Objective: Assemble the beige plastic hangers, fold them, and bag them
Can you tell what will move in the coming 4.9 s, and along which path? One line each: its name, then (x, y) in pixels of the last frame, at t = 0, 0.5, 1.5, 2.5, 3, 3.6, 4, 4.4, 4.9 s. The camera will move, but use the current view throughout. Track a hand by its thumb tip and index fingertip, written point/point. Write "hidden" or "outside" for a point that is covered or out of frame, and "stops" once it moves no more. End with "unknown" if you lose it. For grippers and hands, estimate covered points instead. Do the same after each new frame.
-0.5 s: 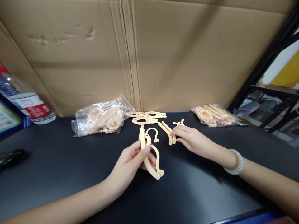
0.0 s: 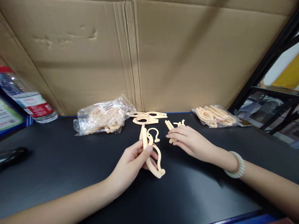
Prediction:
beige folding hanger body: (149, 159) (150, 161) (154, 154) (154, 166) (142, 172) (144, 167) (146, 164) (154, 169) (141, 160)
beige hanger hook: (159, 156) (166, 162) (151, 180) (147, 197) (142, 182) (162, 162) (164, 152) (174, 148) (174, 156)
beige notched hanger tip: hidden hidden (185, 170) (167, 168) (188, 119) (180, 121) stops
left hand: (156, 145)/(157, 149) (160, 150)/(158, 148) (152, 156)/(160, 148) (157, 164)/(155, 172) (156, 150)/(158, 163) (149, 139)/(147, 147) (146, 138)/(145, 142) (154, 157)/(158, 144) (158, 170)/(158, 180)
right hand: (175, 142)/(167, 140) (170, 167)/(163, 168) (166, 152)/(163, 162) (171, 175)/(170, 183) (194, 122)/(183, 120) (175, 161)/(161, 155) (165, 178)/(161, 167) (168, 167)/(167, 165) (166, 177)/(170, 175)

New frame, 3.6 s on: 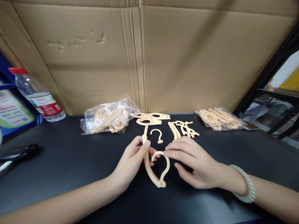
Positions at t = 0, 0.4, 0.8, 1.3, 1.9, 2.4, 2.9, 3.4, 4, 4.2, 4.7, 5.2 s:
beige folding hanger body: (148, 167) (150, 164) (159, 169) (146, 160) (142, 129) (141, 130) (146, 136) stops
beige hanger hook: (165, 163) (167, 153) (178, 150) (178, 157) (178, 146) (160, 134) stops
beige notched hanger tip: (183, 123) (183, 123) (183, 123) (183, 123) (183, 123) (183, 123) (185, 124) (183, 123) (190, 117) (191, 117) (182, 127) (184, 119)
beige notched hanger tips (bunch): (189, 131) (189, 131) (189, 131) (189, 131) (189, 131) (189, 131) (189, 131) (189, 131) (189, 131) (189, 131) (189, 131) (190, 121)
left hand: (153, 140)/(151, 148) (150, 138)/(149, 143) (158, 157)/(162, 145) (161, 170)/(161, 181) (142, 154)/(151, 151) (146, 146)/(145, 141) (148, 153)/(153, 146) (151, 155)/(157, 149) (151, 155)/(158, 152) stops
right hand: (179, 163)/(165, 156) (168, 178)/(165, 168) (171, 168)/(171, 167) (169, 178)/(173, 176) (173, 153)/(173, 154) (170, 144)/(164, 139) (184, 130)/(181, 130) (192, 125)/(185, 120) (198, 118)/(195, 120) (199, 117)/(197, 120) (195, 119)/(189, 115) (185, 126)/(180, 123)

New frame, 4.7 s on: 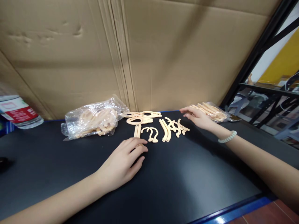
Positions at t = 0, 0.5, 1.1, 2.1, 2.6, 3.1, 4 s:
beige curved hanger arm: (168, 130) (168, 130) (166, 129) (171, 124) stops
beige curved hanger arm: (165, 130) (165, 130) (162, 130) (168, 124) stops
beige notched hanger tip: (172, 124) (174, 116) stops
beige notched hanger tips (bunch): (181, 128) (179, 118) (182, 118) stops
beige folding hanger body: (149, 114) (149, 114) (149, 114) (148, 114) (162, 106) (159, 164) (144, 161)
beige curved hanger arm: hidden hidden hidden hidden hidden (169, 165) (163, 151)
beige hanger hook: hidden hidden hidden hidden hidden (162, 168) (149, 156)
left hand: (141, 156)/(148, 153) (141, 156)/(147, 154) (141, 156)/(147, 154) (139, 155)/(145, 152) (140, 159)/(149, 154) (153, 160)/(155, 153) (141, 154)/(147, 150)
right hand: (185, 116)/(179, 112) (176, 123)/(171, 120) (166, 142)/(158, 132) (154, 118)/(150, 112) (166, 106)/(163, 103) (161, 144)/(155, 130) (171, 129)/(176, 128)

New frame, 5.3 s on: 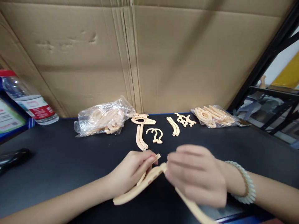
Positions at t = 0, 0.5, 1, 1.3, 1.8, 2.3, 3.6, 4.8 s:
beige folding hanger body: (142, 177) (136, 170) (140, 169) (143, 168) (145, 148) (142, 149) (141, 151) (142, 154)
beige curved hanger arm: (143, 185) (148, 169) (152, 156) (154, 166) (163, 145) (163, 145) (180, 136) (167, 124)
beige hanger hook: hidden hidden (143, 161) (147, 163) (152, 145) hidden (155, 145) (155, 146)
beige notched hanger tip: (191, 204) (186, 115) (180, 113) stops
left hand: (156, 157)/(154, 171) (154, 149)/(156, 154) (151, 147)/(154, 142) (145, 136)/(155, 143) (154, 151)/(152, 145) (152, 145)/(152, 148) (149, 142)/(151, 155) (150, 140)/(150, 157)
right hand: (176, 181)/(177, 184) (193, 121)/(187, 118) (154, 191)/(147, 184) (156, 174)/(158, 172) (163, 154)/(162, 154) (164, 153)/(165, 157) (165, 151)/(167, 157) (176, 130)/(170, 131)

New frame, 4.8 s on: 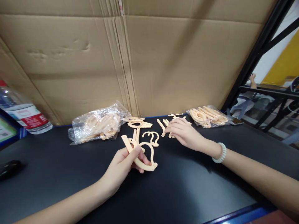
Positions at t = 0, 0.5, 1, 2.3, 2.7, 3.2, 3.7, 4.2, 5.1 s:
beige folding hanger body: (137, 159) (140, 155) (142, 158) (146, 163) (147, 164) (134, 171) (135, 163) (140, 160) (133, 160)
beige hanger hook: (149, 150) (153, 149) (163, 172) (141, 186) (141, 193) (137, 182) (148, 154) (164, 148) (165, 157)
beige notched hanger tip: hidden hidden (147, 143) (167, 162) (160, 161) (178, 119) stops
left hand: (144, 145)/(145, 161) (151, 156)/(148, 147) (150, 154)/(150, 147) (150, 163)/(147, 164) (147, 160)/(144, 170) (145, 154)/(146, 163) (138, 142)/(137, 148) (134, 144)/(130, 131) (147, 171)/(148, 179)
right hand: (171, 133)/(165, 134) (163, 159)/(153, 161) (160, 151)/(151, 144) (158, 162)/(166, 173) (161, 160)/(163, 163) (187, 127)/(173, 121) (160, 169)/(147, 165) (156, 171)/(159, 166) (154, 181)/(159, 175)

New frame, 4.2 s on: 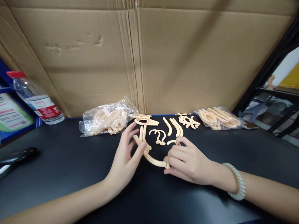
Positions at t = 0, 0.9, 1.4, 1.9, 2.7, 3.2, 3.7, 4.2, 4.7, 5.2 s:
beige folding hanger body: (141, 135) (141, 135) (141, 135) (141, 135) (146, 133) (148, 132) (147, 130) (146, 132) stops
beige folding hanger body: (149, 157) (141, 156) (132, 135) (132, 135) (142, 132) (143, 132) (143, 130) stops
beige hanger hook: (173, 147) (173, 156) (175, 152) (164, 136) (167, 135) stops
left hand: (143, 140)/(140, 127) (155, 168)/(156, 177) (143, 154)/(152, 156) (149, 152)/(145, 141) (150, 153)/(157, 144) (150, 152)/(155, 147) (147, 150)/(153, 144) (147, 152)/(154, 150) (146, 151)/(153, 150) (145, 151)/(151, 150)
right hand: (165, 169)/(167, 165) (163, 179)/(167, 174) (166, 161)/(168, 162) (167, 144)/(164, 142) (174, 139)/(168, 129) (176, 136)/(173, 134) (175, 135)/(172, 131) (176, 135)/(172, 132) (176, 135)/(172, 133) (166, 125)/(164, 124)

